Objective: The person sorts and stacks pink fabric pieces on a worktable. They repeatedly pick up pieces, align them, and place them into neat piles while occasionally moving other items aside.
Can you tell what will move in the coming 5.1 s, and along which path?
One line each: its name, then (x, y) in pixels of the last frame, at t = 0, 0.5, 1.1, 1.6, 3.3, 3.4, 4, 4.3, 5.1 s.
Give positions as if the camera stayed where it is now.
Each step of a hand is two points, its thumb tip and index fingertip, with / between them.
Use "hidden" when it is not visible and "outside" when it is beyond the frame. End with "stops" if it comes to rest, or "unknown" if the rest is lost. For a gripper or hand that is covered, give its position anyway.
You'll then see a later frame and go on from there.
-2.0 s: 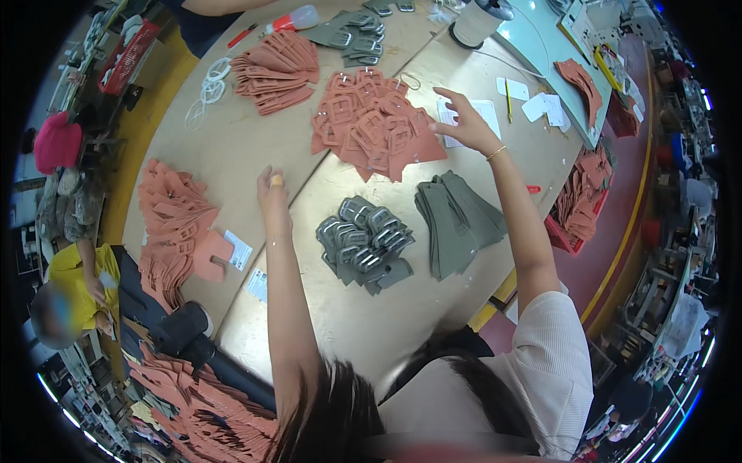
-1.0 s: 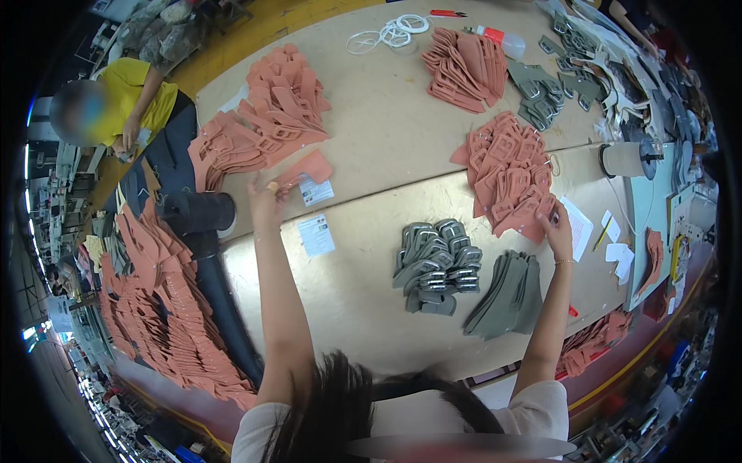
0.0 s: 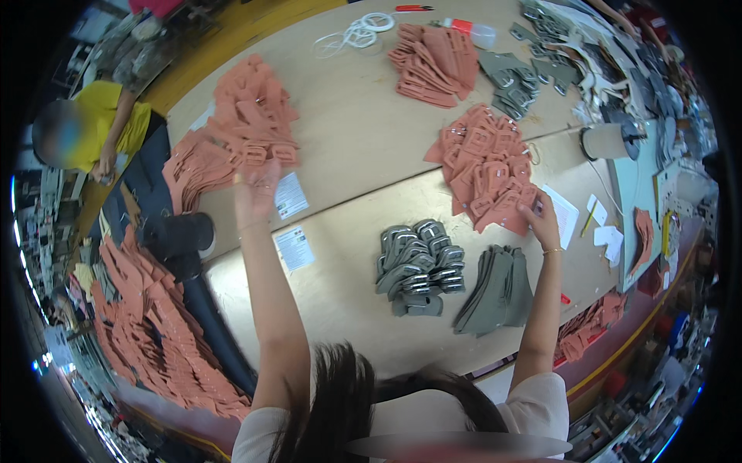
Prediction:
notched pink fabric piece: (269, 154) (271, 151) (256, 163) (269, 188) (269, 147) (270, 145) (269, 159) stops
left hand: (241, 166)/(252, 164) (255, 154)/(237, 160) (235, 171)/(230, 169) (405, 171)/(395, 147) (272, 153)/(261, 152) (273, 151)/(261, 151) (259, 172)/(252, 174) (412, 150)/(403, 139) (458, 110)/(468, 121)
right hand: (520, 208)/(530, 189) (516, 208)/(529, 188) (519, 207)/(532, 186) (499, 213)/(533, 173) (501, 211)/(532, 172) (501, 211)/(532, 172) (500, 213)/(532, 174) (495, 215)/(533, 171) (489, 206)/(522, 160)

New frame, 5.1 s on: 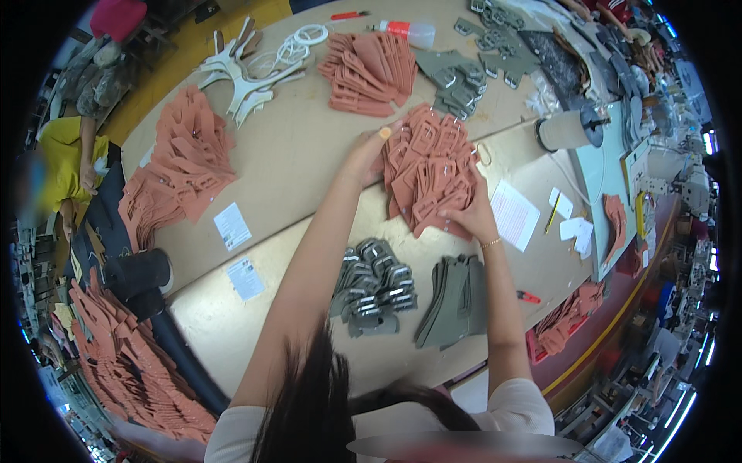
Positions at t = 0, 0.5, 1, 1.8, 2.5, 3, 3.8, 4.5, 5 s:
heap of pink buckled pieces: (430, 169) (437, 164) (386, 151) (283, 366) stops
fanned row of plain pink pieces: hidden hidden hidden (175, 411) (175, 411) (180, 396) (173, 401) (152, 385) (149, 380)
left hand: (395, 118)/(409, 127) (405, 111)/(431, 120) (288, 125)/(329, 108) (261, 386)/(257, 373) (198, 431)/(181, 427) (202, 415)/(184, 408) (201, 419)/(182, 409) (175, 394)/(157, 385) (167, 385)/(150, 375)
right hand: (439, 215)/(472, 162) (436, 210)/(475, 162) (406, 236)/(459, 157) (324, 379)/(299, 343) (170, 393)/(167, 388) (160, 362)/(166, 351) (164, 394)/(171, 380) (138, 374)/(139, 356) (129, 360)/(134, 345)

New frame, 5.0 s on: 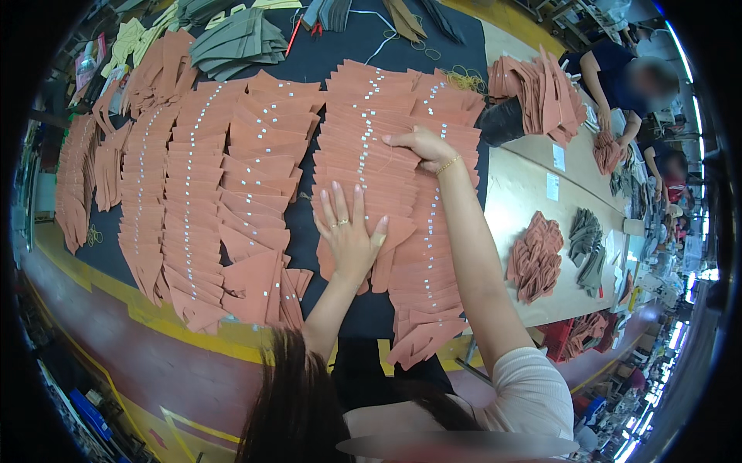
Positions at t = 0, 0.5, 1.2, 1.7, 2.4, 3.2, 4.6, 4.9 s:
fanned row of plain pink pieces: (365, 191) (364, 184) (367, 190) (393, 186) stops
pink double-buckle piece: hidden hidden hidden hidden (529, 272) (550, 313) (553, 345) (552, 352)
small stack of pink buckled pieces: hidden hidden hidden hidden hidden hidden (553, 278) (566, 291)
left hand: (386, 218)/(357, 187) (385, 219)/(355, 189) (396, 180)/(379, 146) (390, 166)/(367, 133) (506, 294)/(499, 289) (469, 300)/(465, 294) (533, 273)/(524, 262) (551, 283)/(544, 268)
right hand: (383, 137)/(385, 132) (384, 137)/(388, 140) (470, 204)/(477, 192) (495, 311)/(497, 305) (534, 276)/(547, 262) (556, 310)/(560, 296) (557, 346)/(565, 337) (554, 353)/(562, 346)

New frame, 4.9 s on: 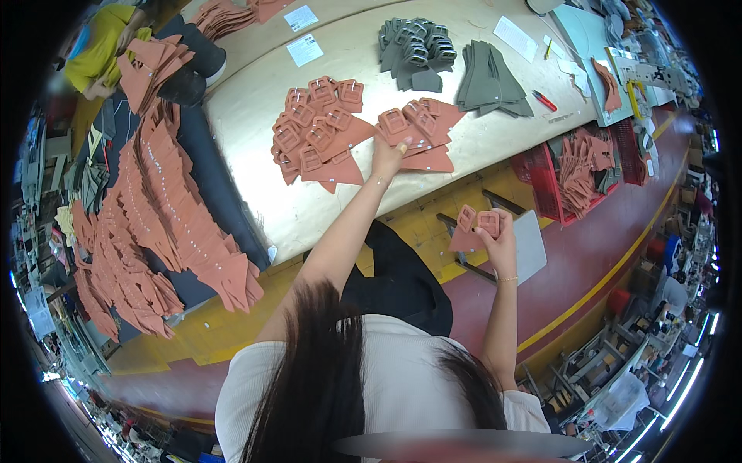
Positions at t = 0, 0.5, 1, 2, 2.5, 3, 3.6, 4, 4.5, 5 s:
pink double-buckle piece: (473, 228) (458, 218) (459, 223) (405, 246) (327, 207) (318, 147) (319, 161) (315, 206) (308, 224) (308, 224)
pink double-buckle piece: hidden hidden hidden hidden hidden hidden hidden hidden (307, 131) (304, 157)
left hand: (406, 138)/(388, 126) (324, 151)/(301, 147) (359, 125)/(340, 108) (354, 120)/(352, 102) (294, 167)/(295, 163) (318, 179)/(313, 177) (322, 183)/(318, 184) (316, 221)/(319, 221) (298, 200)/(290, 195) (296, 155)/(287, 162)
right hand: (478, 229)/(492, 212) (462, 218)/(475, 198) (458, 224)/(469, 204) (409, 242)/(417, 217) (358, 193)/(357, 160) (342, 128)/(350, 119) (346, 148)/(359, 144) (344, 187)/(356, 177) (314, 123)/(323, 106) (339, 144)/(339, 130)

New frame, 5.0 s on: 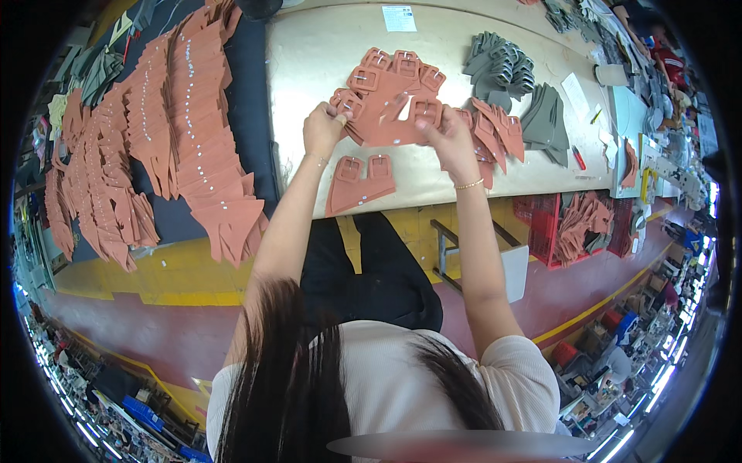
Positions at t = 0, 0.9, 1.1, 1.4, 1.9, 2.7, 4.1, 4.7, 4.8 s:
pink double-buckle piece: (400, 122) (366, 171) stops
pink double-buckle piece: hidden (369, 121) (387, 125) (494, 120) (505, 129) stops
pink double-buckle piece: hidden hidden hidden (357, 111) (351, 87) (364, 156) (363, 168) stops
pink double-buckle piece: hidden hidden hidden hidden hidden (422, 85) (441, 96) (362, 127) (363, 130)
left hand: (349, 115)/(336, 118) (336, 100)/(328, 99) (332, 114)/(329, 116) (342, 116)/(333, 116) (333, 80)/(322, 77) (346, 138)/(334, 131) (335, 148)/(338, 135) (310, 130)/(309, 119) (318, 107)/(308, 98)
right hand: (416, 123)/(418, 109) (384, 103)/(377, 113) (403, 119)/(399, 109) (509, 117)/(507, 106) (418, 112)/(419, 100) (395, 156)/(399, 146) (462, 101)/(472, 80) (389, 125)/(400, 110) (379, 103)/(391, 94)

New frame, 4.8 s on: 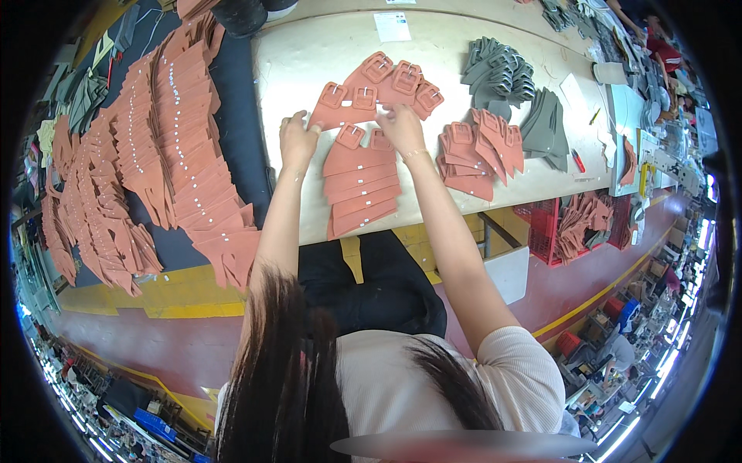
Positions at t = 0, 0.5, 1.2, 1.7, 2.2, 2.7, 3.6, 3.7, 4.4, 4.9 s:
pink double-buckle piece: (343, 108) (361, 118) (366, 137) (366, 137) (366, 137) (366, 137) (366, 137) (366, 137) hidden hidden
pink double-buckle piece: hidden (395, 88) (403, 89) (362, 110) (366, 110) (365, 132) (365, 132) (365, 132) hidden hidden
pink double-buckle piece: hidden hidden (374, 72) (324, 41) (366, 107) (367, 105) (364, 95) (364, 95) hidden hidden
pink double-buckle piece: hidden hidden hidden (409, 85) (407, 91) (411, 82) (412, 94) (412, 94) (367, 80) hidden
left hand: (313, 125)/(301, 115) (335, 124)/(330, 122) (355, 81)/(345, 76) (325, 28)/(325, 24) (337, 110)/(334, 109) (340, 113)/(331, 108) (346, 132)/(333, 132) (343, 149)/(328, 152) (346, 193)/(337, 198) (347, 185)/(345, 186)
right hand: (375, 118)/(387, 107) (383, 121)/(399, 124) (441, 93)/(450, 88) (388, 112)/(393, 109) (431, 102)/(444, 86) (441, 82)/(443, 73) (421, 95)/(435, 82) (425, 89)/(435, 83) (383, 79)/(395, 59) (359, 110)/(367, 83)

